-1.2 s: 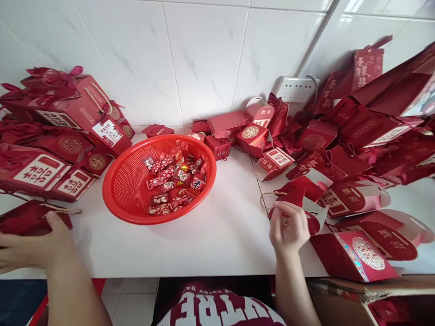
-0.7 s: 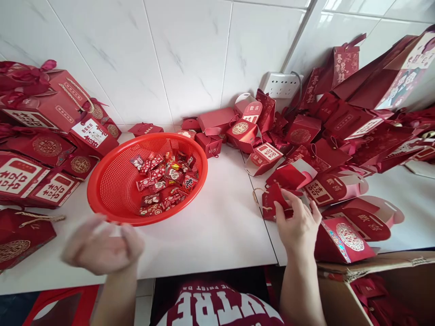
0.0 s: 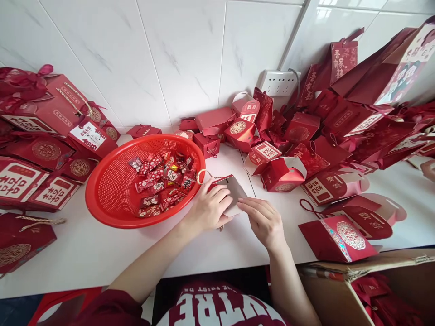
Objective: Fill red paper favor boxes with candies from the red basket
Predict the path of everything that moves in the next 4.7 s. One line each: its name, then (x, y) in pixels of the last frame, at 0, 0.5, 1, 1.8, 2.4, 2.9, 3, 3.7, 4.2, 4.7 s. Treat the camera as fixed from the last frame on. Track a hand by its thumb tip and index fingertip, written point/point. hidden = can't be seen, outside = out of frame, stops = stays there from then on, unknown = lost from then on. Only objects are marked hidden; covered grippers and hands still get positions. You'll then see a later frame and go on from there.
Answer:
small red favor box with cord handle: (228, 195) (225, 202) (227, 204) (233, 176) (235, 178) (232, 184) (231, 184) (225, 185) stops
left hand: (236, 213)/(233, 203) (219, 210)/(220, 209) (215, 211)/(222, 213) (225, 204)/(226, 187) (222, 204)/(230, 192) (221, 200)/(222, 195) (222, 199)/(223, 189) (211, 187)/(220, 187) (224, 201)/(222, 192) (221, 199)/(222, 184)
right hand: (249, 210)/(237, 206) (246, 217)/(237, 214) (233, 220)/(234, 197) (236, 206)/(235, 193) (247, 172)/(244, 173) (247, 177)/(250, 184) (246, 179)/(247, 187) (241, 178)/(234, 187) (245, 177)/(243, 174) (240, 183)/(240, 170)

